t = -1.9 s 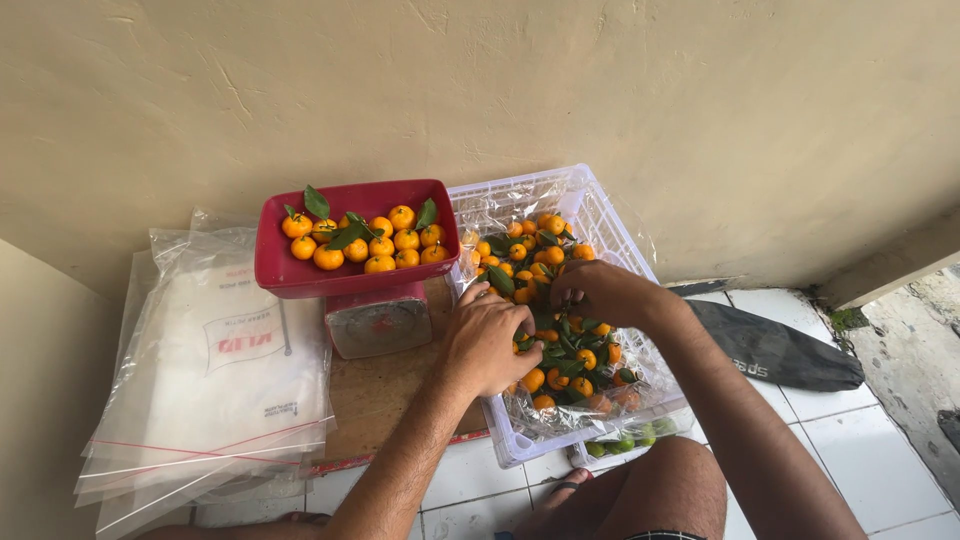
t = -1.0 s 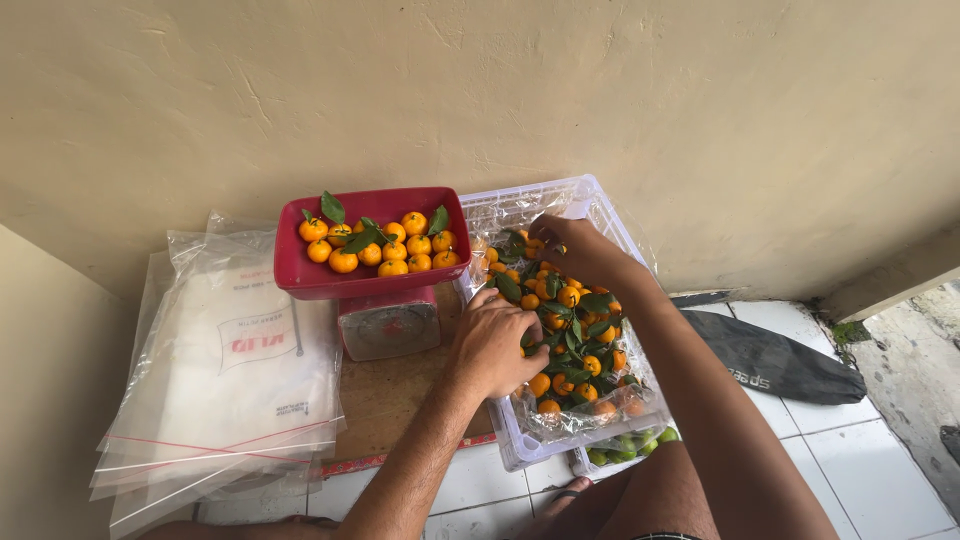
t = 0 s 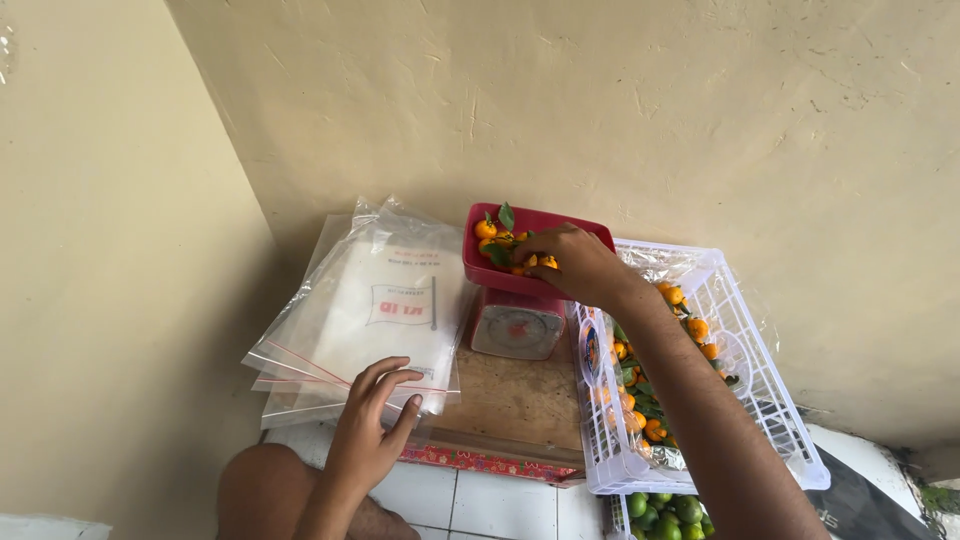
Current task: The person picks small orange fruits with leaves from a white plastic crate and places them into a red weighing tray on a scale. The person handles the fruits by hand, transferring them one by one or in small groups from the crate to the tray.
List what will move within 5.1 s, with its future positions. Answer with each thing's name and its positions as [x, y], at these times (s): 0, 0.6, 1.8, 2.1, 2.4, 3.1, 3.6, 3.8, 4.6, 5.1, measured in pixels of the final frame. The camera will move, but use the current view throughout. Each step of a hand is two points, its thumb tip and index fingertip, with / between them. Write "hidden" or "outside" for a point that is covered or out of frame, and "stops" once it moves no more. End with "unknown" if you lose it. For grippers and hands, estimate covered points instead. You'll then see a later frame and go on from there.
small orange fruit with leaf: hidden hidden hidden hidden hidden [666, 298] [698, 334] [665, 314] [495, 266] [494, 268]
left hand: [416, 397]/[422, 379] [430, 396]/[435, 389] [651, 382]/[645, 364] [654, 380]/[649, 364] [655, 379]/[653, 362] [662, 371]/[658, 351] [616, 375]/[617, 361] [505, 365]/[507, 357] [438, 365]/[432, 364] [431, 365]/[429, 362]
right hand: [535, 267]/[516, 264] [642, 256]/[632, 238] [674, 312]/[659, 312] [652, 300]/[646, 296] [658, 295]/[655, 293] [678, 287]/[676, 285] [711, 328]/[702, 330] [678, 308]/[673, 306] [502, 258]/[508, 256] [529, 255]/[520, 245]

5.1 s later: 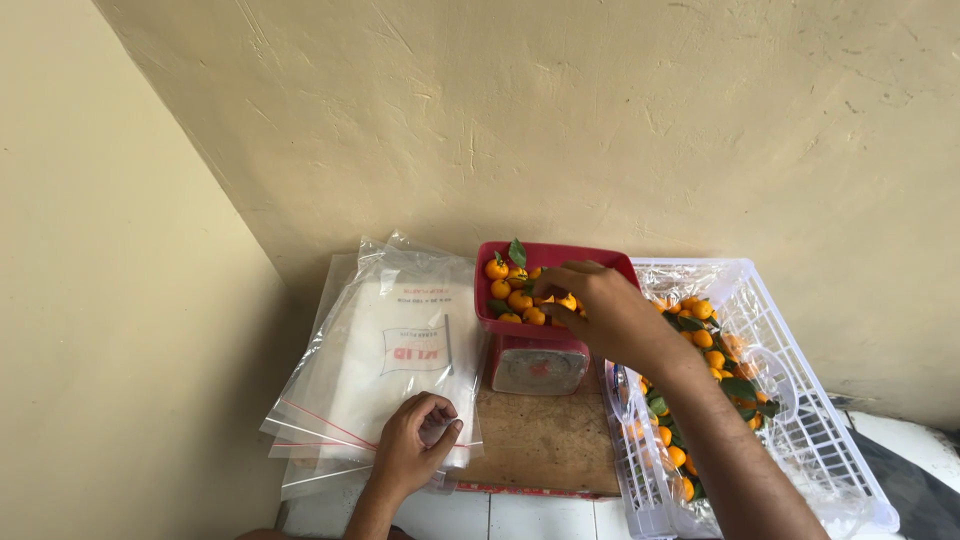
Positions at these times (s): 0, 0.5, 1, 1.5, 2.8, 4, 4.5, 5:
small orange fruit: hidden hidden [715, 310] [715, 310] [715, 310] [715, 310] [706, 306] [742, 316]
left hand: [456, 423]/[453, 421] [474, 431]/[460, 424] [716, 443]/[689, 440] [686, 405]/[680, 394] [705, 381]/[709, 336] [690, 374]/[696, 352] [695, 414]/[703, 380] [700, 412]/[706, 381]
right hand: [550, 310]/[539, 299] [715, 354]/[703, 347] [712, 387]/[705, 369] [727, 387]/[721, 373] [719, 369]/[715, 357] [761, 364]/[745, 346] [708, 338]/[696, 330] [747, 319]/[747, 301]

